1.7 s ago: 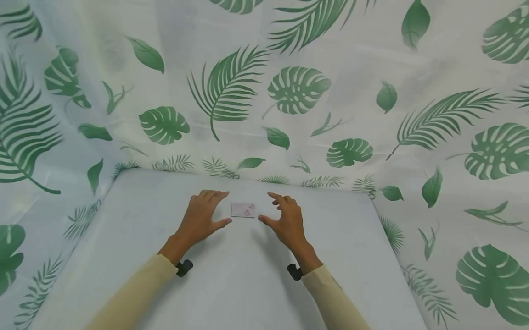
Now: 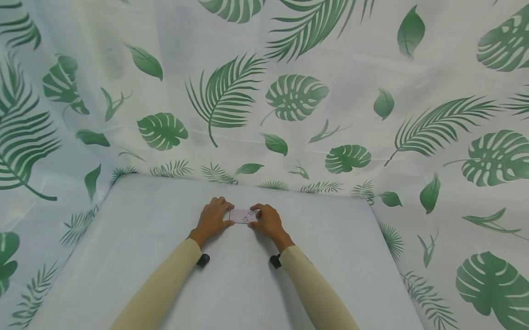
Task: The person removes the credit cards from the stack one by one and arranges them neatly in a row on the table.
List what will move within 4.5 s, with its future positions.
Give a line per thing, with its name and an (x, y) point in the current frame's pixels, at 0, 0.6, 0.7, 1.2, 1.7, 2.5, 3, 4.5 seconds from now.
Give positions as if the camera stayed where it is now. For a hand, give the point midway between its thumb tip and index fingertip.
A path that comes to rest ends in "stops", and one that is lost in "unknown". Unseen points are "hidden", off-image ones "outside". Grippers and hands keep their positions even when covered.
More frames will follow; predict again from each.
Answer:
pale pink floral card: (242, 216) (241, 213) (240, 213) (235, 214) (226, 216) (210, 224) (199, 229) (175, 239)
left hand: (243, 214) (242, 213) (241, 212) (236, 213) (228, 216) (210, 224) (199, 228) (176, 237)
right hand: (259, 216) (257, 214) (257, 214) (253, 215) (245, 218) (228, 224) (218, 228) (197, 240)

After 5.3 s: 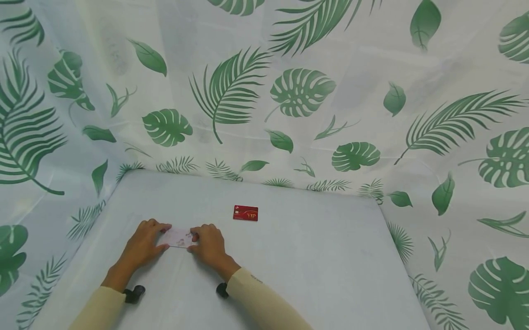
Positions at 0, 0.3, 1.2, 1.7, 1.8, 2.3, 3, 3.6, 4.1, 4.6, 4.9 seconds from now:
left hand: (179, 236) (180, 236) (197, 226) (212, 222) (214, 221) (225, 218) (238, 213) (242, 212) stops
right hand: (199, 239) (199, 238) (216, 228) (232, 223) (234, 223) (243, 221) (259, 215) stops

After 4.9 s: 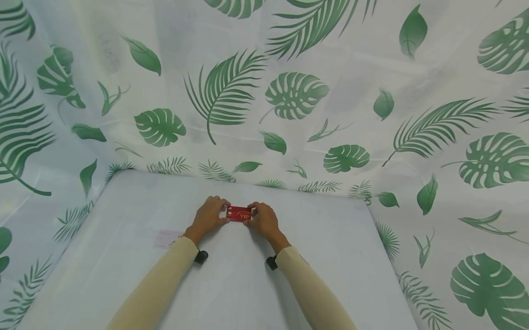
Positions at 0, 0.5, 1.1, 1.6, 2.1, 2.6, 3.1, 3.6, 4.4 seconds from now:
red VIP card: (239, 214) (238, 214) (234, 214) (229, 218) (224, 223) (219, 230) (212, 236) (206, 239) (205, 242)
left hand: (239, 212) (238, 211) (233, 213) (228, 217) (223, 222) (218, 229) (212, 235) (205, 238) (204, 240)
right hand: (256, 214) (255, 213) (251, 214) (247, 218) (243, 224) (237, 231) (231, 236) (226, 239) (224, 241)

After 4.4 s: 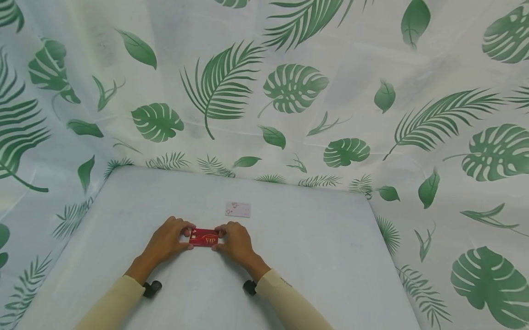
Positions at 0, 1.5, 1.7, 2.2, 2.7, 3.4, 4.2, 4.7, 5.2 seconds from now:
left hand: (203, 236) (221, 219) (224, 217) (231, 213) (234, 211) (238, 207) (239, 207) (238, 210) (238, 214)
right hand: (223, 237) (241, 222) (244, 220) (250, 215) (256, 211) (255, 209) (255, 210) (255, 212) (255, 216)

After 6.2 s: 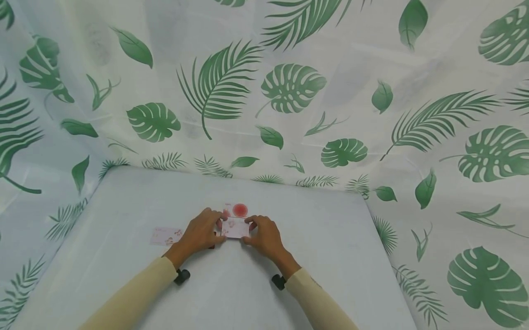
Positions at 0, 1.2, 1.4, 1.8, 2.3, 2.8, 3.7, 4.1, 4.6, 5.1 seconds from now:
pale pink floral card: (236, 228) (234, 241) stops
left hand: (236, 228) (235, 240) (235, 241) (235, 238) (234, 226) (236, 215) (237, 210) (237, 210) (238, 210) (241, 213)
right hand: (253, 229) (252, 241) (252, 242) (252, 238) (255, 224) (255, 214) (255, 211) (255, 211) (256, 211) (259, 214)

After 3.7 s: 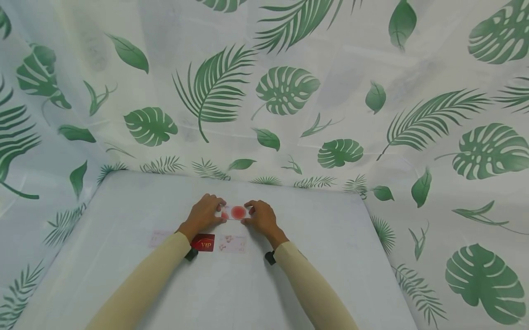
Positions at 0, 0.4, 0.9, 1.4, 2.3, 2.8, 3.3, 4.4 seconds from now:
white card with red circle: (234, 213) (234, 213) (235, 213) (239, 215) (248, 224) (255, 231) (260, 238) (262, 245)
left hand: (235, 212) (235, 212) (236, 212) (239, 215) (249, 224) (256, 230) (261, 236) (263, 244)
right hand: (253, 213) (253, 213) (254, 213) (257, 216) (268, 224) (274, 231) (279, 238) (282, 245)

